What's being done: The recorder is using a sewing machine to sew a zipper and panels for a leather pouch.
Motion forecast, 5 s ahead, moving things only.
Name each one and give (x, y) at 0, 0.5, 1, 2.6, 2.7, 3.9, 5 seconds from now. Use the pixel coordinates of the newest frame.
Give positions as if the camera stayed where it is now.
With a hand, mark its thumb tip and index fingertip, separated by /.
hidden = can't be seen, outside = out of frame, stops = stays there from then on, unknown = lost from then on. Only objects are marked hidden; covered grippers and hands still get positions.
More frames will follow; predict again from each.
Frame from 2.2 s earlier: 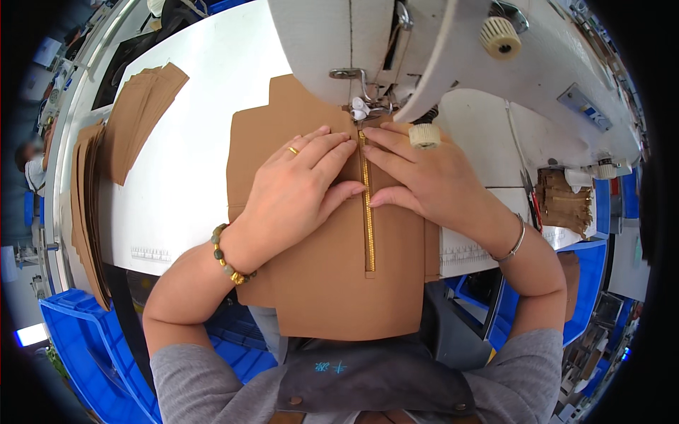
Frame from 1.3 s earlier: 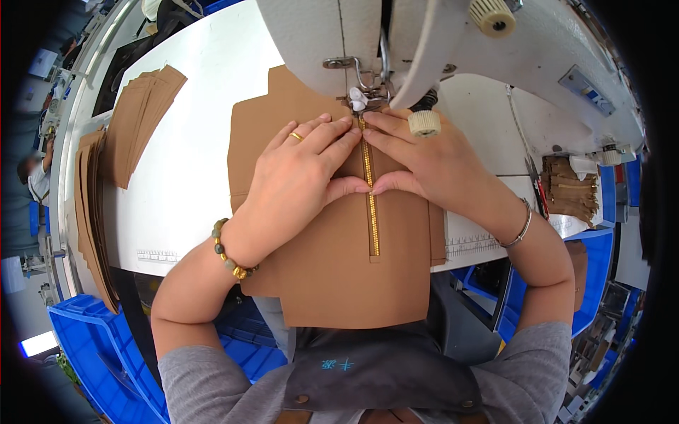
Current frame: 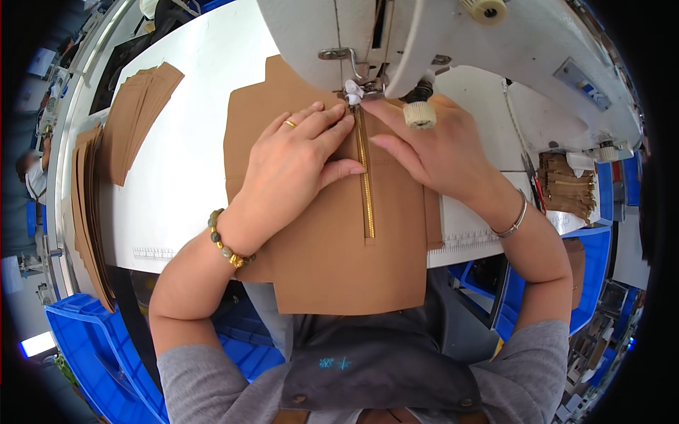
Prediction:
brown leather panel with gold zipper: (334, 187) (334, 165) (335, 166) (336, 168) (337, 170) (334, 164) (335, 137)
left hand: (354, 169)/(345, 119) (354, 287)/(362, 219) (319, 234)/(325, 223) (363, 289)/(363, 246) (360, 284)/(364, 245) (367, 254)/(348, 171) (363, 209)/(350, 126)
right hand: (375, 152)/(380, 120) (445, 219)/(453, 209) (389, 260)/(381, 245) (411, 254)/(413, 240) (400, 256)/(400, 241) (382, 250)/(368, 170) (376, 211)/(369, 143)

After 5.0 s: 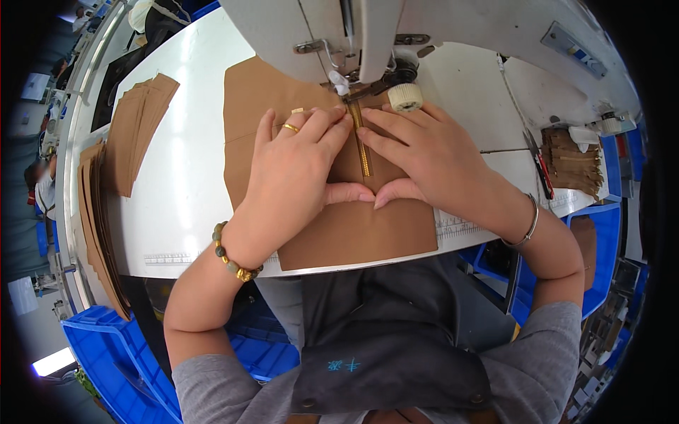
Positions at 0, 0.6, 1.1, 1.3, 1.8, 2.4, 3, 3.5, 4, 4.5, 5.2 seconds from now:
brown leather panel with gold zipper: (331, 129) (328, 114) (321, 99) (318, 89) (312, 89) (306, 78) (305, 84) (304, 83) (304, 82) (308, 84) (428, 91)
left hand: (365, 199)/(345, 117) (362, 213)/(354, 163) (360, 195)/(355, 149) (357, 174)/(351, 130) (358, 167)/(348, 124) (356, 160)/(349, 118) (361, 170)/(350, 120) (358, 158)/(347, 112) (358, 157)/(347, 109) (357, 154)/(344, 112) (330, 161)/(338, 121)
right hand: (380, 200)/(366, 132) (382, 206)/(374, 162) (381, 191)/(372, 148) (379, 173)/(370, 134) (378, 169)/(363, 125) (380, 155)/(370, 119) (376, 161)/(366, 121) (374, 151)/(363, 112) unknown

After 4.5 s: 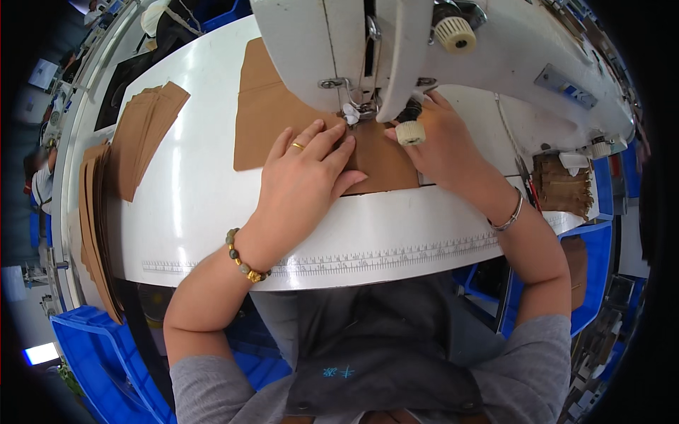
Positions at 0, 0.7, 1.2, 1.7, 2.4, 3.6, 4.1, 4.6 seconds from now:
brown leather panel with gold zipper: (316, 108) (428, 121) (428, 118) (429, 118) (448, 122) (392, 125) (392, 128) (393, 120)
left hand: (359, 178)/(348, 137) (333, 183)/(343, 145) (329, 171)/(343, 144) (337, 169)/(347, 145) (395, 153)/(405, 136) (333, 158)/(344, 153) (340, 209)/(339, 189) (325, 138)/(326, 110)
right hand: (388, 137)/(387, 116) (389, 199)/(390, 183) unknown

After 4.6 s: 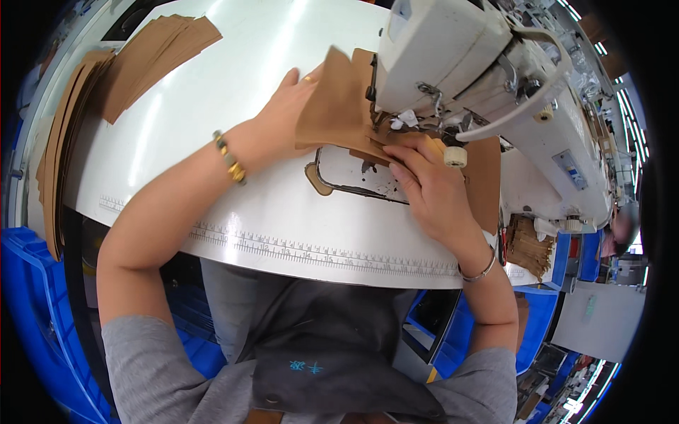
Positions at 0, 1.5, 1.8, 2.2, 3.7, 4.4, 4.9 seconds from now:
brown leather panel with gold zipper: (408, 140) (413, 148) (414, 143) (415, 141) (420, 142) (418, 142) (434, 143)
left hand: (337, 132)/(347, 107) (344, 172)/(364, 145) (354, 171)/(369, 140) (360, 170)/(371, 139) (367, 171)/(371, 140) (360, 175)/(370, 143) (349, 168)/(362, 142)
right hand: (393, 173)/(390, 153) (378, 228)/(391, 157) (390, 225)/(397, 153) (405, 223)/(411, 157) (617, 214)/(613, 207) (446, 201)/(451, 194) (383, 171)/(382, 155)

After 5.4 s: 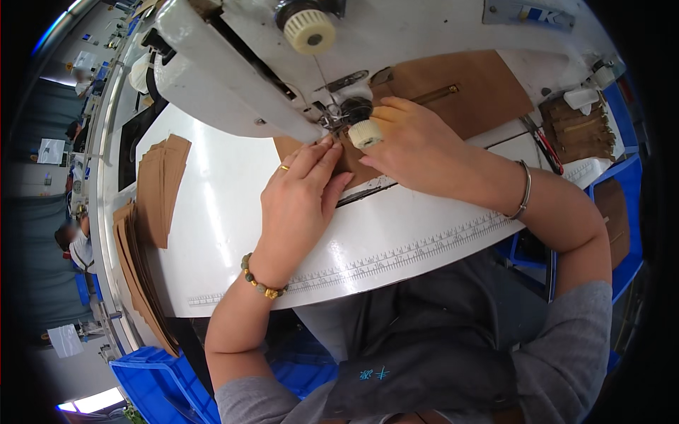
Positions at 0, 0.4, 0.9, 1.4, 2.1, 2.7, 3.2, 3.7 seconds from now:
brown leather panel with gold zipper: (403, 93) (403, 90) (402, 89) (408, 89) (399, 192) (401, 204) (401, 204) (395, 189)
left hand: (344, 173)/(339, 144) (342, 170)/(336, 142) (340, 169)/(333, 146) (334, 162)/(324, 146) (334, 178)/(327, 151) (351, 196)/(337, 157) (352, 198)/(338, 158) (356, 203)/(341, 156)
right hand: (375, 155)/(362, 141) (367, 157)/(360, 139) (364, 158)/(355, 132) (362, 169)/(355, 136) (379, 201)/(372, 173) (372, 198)/(360, 148) (375, 194)/(369, 147) (377, 207)/(359, 147)

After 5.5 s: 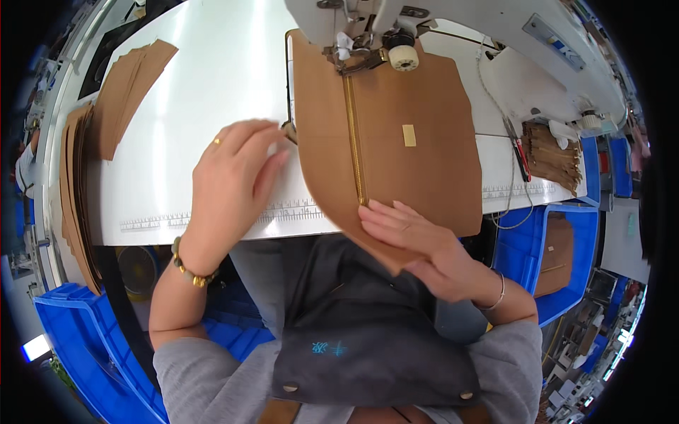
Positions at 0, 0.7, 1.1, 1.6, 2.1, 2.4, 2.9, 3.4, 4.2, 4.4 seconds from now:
brown leather panel with gold zipper: (384, 140) (385, 140) (390, 136) (390, 137) (393, 135) (389, 140) (380, 139) (380, 141) (376, 139) (380, 126)
left hand: (285, 156)/(291, 127) (337, 234)/(345, 218) (352, 234)/(355, 211) (362, 237)/(357, 219) (355, 240)/(359, 213) (343, 253)/(356, 223) (296, 251)/(314, 237) (339, 213)/(340, 145) (346, 217)/(345, 140) (346, 205)/(345, 128)
right hand: (390, 261)/(364, 223) (458, 218)/(426, 176) (503, 164)/(467, 146) (484, 172)/(454, 154) (467, 114)/(457, 92) (496, 116)/(497, 98) (360, 260)/(349, 212) (368, 237)/(360, 190) (368, 207)/(363, 143) (367, 196)/(361, 132)

